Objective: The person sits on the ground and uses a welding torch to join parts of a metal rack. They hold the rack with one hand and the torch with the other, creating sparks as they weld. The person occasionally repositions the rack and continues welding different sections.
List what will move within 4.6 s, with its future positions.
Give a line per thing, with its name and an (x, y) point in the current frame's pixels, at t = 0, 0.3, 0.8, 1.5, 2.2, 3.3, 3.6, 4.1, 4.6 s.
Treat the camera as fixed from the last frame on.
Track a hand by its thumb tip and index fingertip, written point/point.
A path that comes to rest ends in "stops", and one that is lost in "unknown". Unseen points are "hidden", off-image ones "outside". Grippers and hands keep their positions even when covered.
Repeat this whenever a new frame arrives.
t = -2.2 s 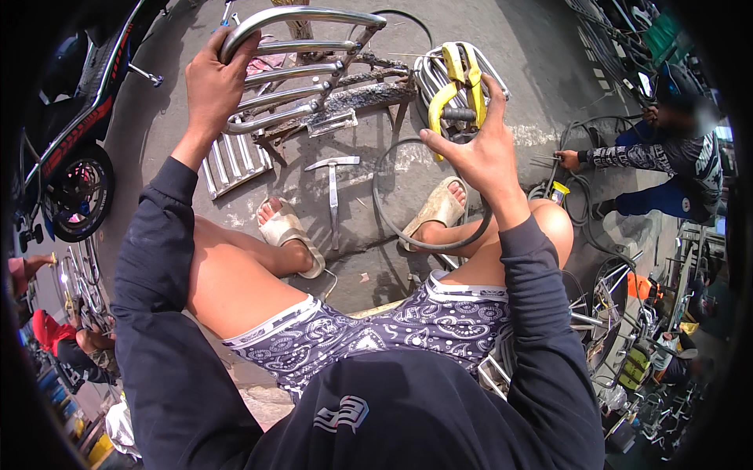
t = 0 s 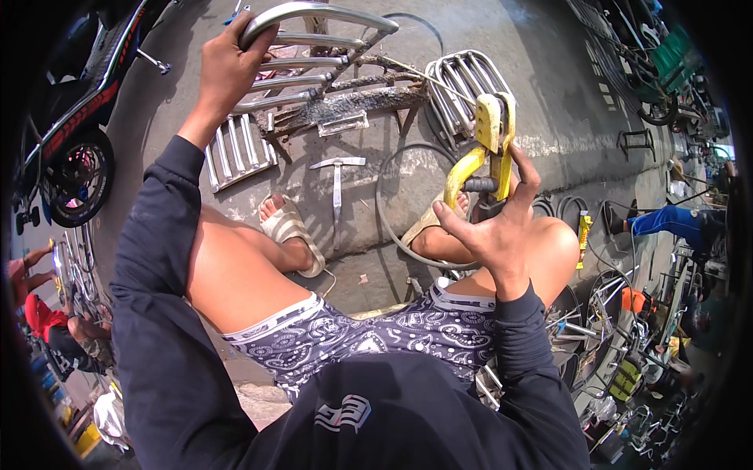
chrome tube rack: (304, 61) (316, 65) stops
yellow welding electrode holder: (488, 159) (486, 157) (482, 151) (480, 147) (483, 144) (477, 140) (481, 139) (476, 141) (472, 139)
left hand: (275, 29)/(267, 24) (286, 41)/(275, 39) (290, 42)/(279, 38) (286, 41)/(282, 33) (290, 39)/(284, 30) (282, 41)/(276, 31) (288, 38)/(280, 31) stops
right hand: (443, 199)/(513, 137) (436, 203)/(514, 143) (433, 197)/(510, 135) (432, 191)/(508, 129) (433, 188)/(511, 128) (429, 187)/(504, 124) (429, 184)/(511, 124) (427, 187)/(505, 123) (424, 187)/(504, 122)

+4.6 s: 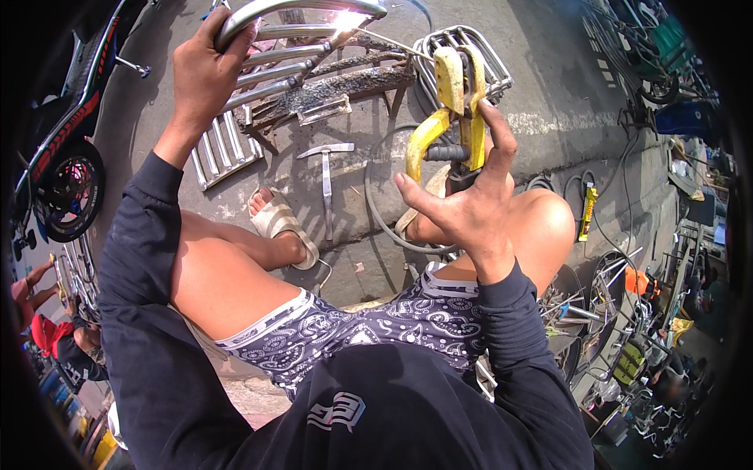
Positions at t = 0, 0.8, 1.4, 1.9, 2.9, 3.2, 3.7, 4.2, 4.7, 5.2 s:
chrome tube rack: (288, 52) (284, 48) (283, 47) (281, 46) (269, 46) (281, 50) (278, 53) stops
left hand: (248, 27)/(244, 19) (241, 20)/(234, 17) (243, 19)/(234, 14) (237, 18)/(226, 18) (226, 4)/(224, 7) (242, 8)/(239, 14) (235, 9)/(232, 17) (230, 13)/(229, 15) (228, 14)/(226, 17) (226, 15)/(225, 20)

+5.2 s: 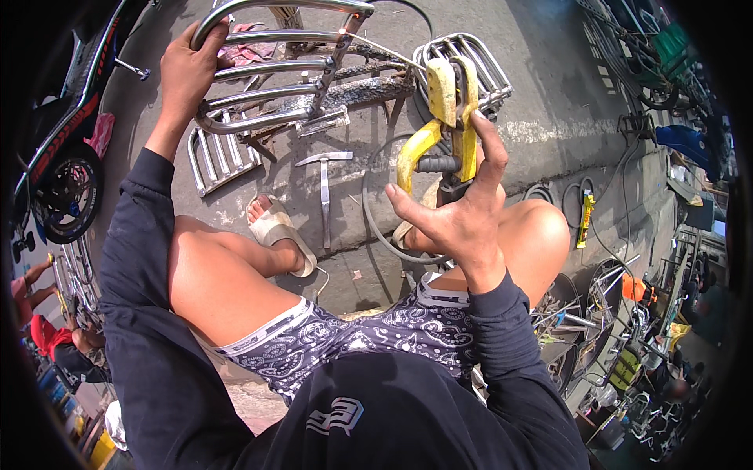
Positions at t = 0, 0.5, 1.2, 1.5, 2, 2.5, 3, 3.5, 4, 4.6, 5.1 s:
yellow welding electrode holder: (446, 133) (444, 132) (444, 133) (442, 132) (449, 131) (441, 131) (442, 130) (441, 131) (437, 129) (484, 139) (518, 175)
right hand: (393, 190)/(477, 113) (391, 189)/(475, 111) (392, 189)/(476, 112) (390, 189)/(474, 111) (394, 185)/(479, 113) (391, 190)/(469, 111) (390, 187)/(472, 110) (391, 187)/(470, 109) (388, 185)/(469, 108) (423, 176)/(518, 116) (552, 147)/(540, 147)

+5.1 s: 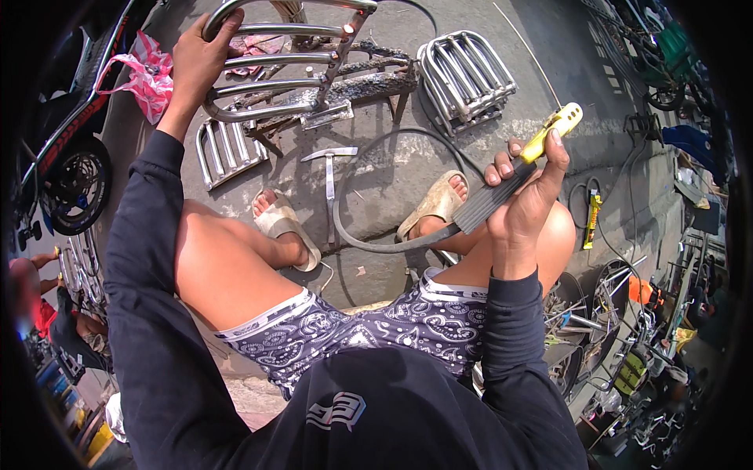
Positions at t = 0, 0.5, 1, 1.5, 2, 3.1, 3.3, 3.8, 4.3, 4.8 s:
chrome tube rack: (284, 56) (275, 55) (287, 63) (395, 56) (509, 61) (461, 100) stops
yellow welding electrode holder: (521, 164) (527, 163) (543, 170) (571, 180) (594, 200) (568, 168) (549, 154) (514, 129) (436, 98) (422, 92)
left hand: (240, 16)/(233, 25) (225, 14)/(225, 23) (229, 26)/(231, 44) outside/(332, 7) (489, 16)/(477, 19) outside outside (235, 306)/(245, 294) (260, 317)/(263, 302) (264, 344)/(267, 327)
right hand: (553, 135)/(543, 137) (560, 140)/(547, 136) (581, 155)/(557, 140) (605, 175)/(578, 160) (622, 206)/(597, 181) (597, 151)/(580, 152) (585, 135)/(566, 135) (553, 100)/(530, 103) (462, 58)/(441, 61) (450, 50)/(422, 64)

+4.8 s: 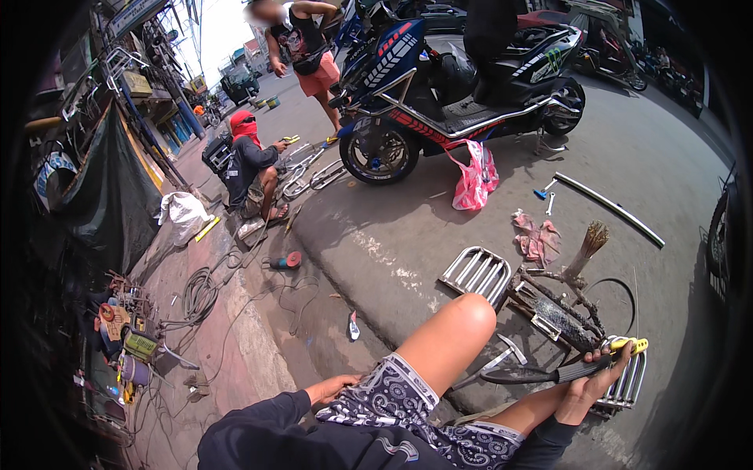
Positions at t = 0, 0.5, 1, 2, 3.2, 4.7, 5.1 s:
yellow welding electrode holder: (607, 358) (608, 362) (603, 348) (612, 365) (608, 352) (632, 358) (629, 350)
small vape device: hidden hidden hidden (340, 373) hidden (472, 375) (478, 361)
left hand: (362, 381)/(374, 380) (374, 378)/(380, 380) (367, 376)/(368, 387) (339, 383)/(350, 366) (477, 382)/(463, 359) (440, 432)/(519, 422) (437, 418)/(517, 421)
right hand: (633, 344)/(618, 344) (635, 345)/(623, 344) (627, 329)/(615, 330) (639, 350)/(625, 351) (632, 335)/(616, 337) (640, 347)/(626, 349) (635, 339)/(620, 341)

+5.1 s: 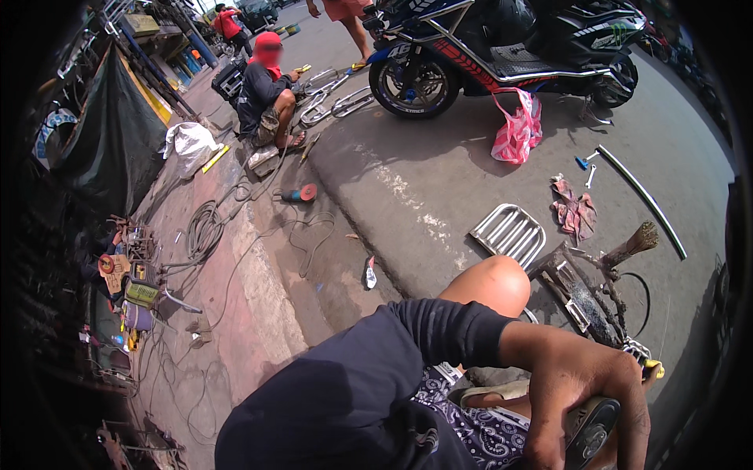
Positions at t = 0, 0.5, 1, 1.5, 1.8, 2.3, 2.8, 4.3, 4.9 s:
yellow welding electrode holder: (651, 371) (650, 357) (637, 352) (627, 359) (626, 371) (629, 383) (628, 382) (628, 375) (629, 361)
small vape device: (591, 432) (598, 380) (602, 346) (526, 400) (527, 393) (532, 393) (537, 392) (595, 413) (582, 371)
right hand: (658, 363)/(646, 359) (663, 351)/(649, 346) (654, 344)/(640, 346) (653, 352)/(642, 345) (654, 371)/(645, 358) (652, 385)/(644, 374) (650, 381)/(643, 373) (651, 372)/(644, 364) (651, 355)/(643, 347)

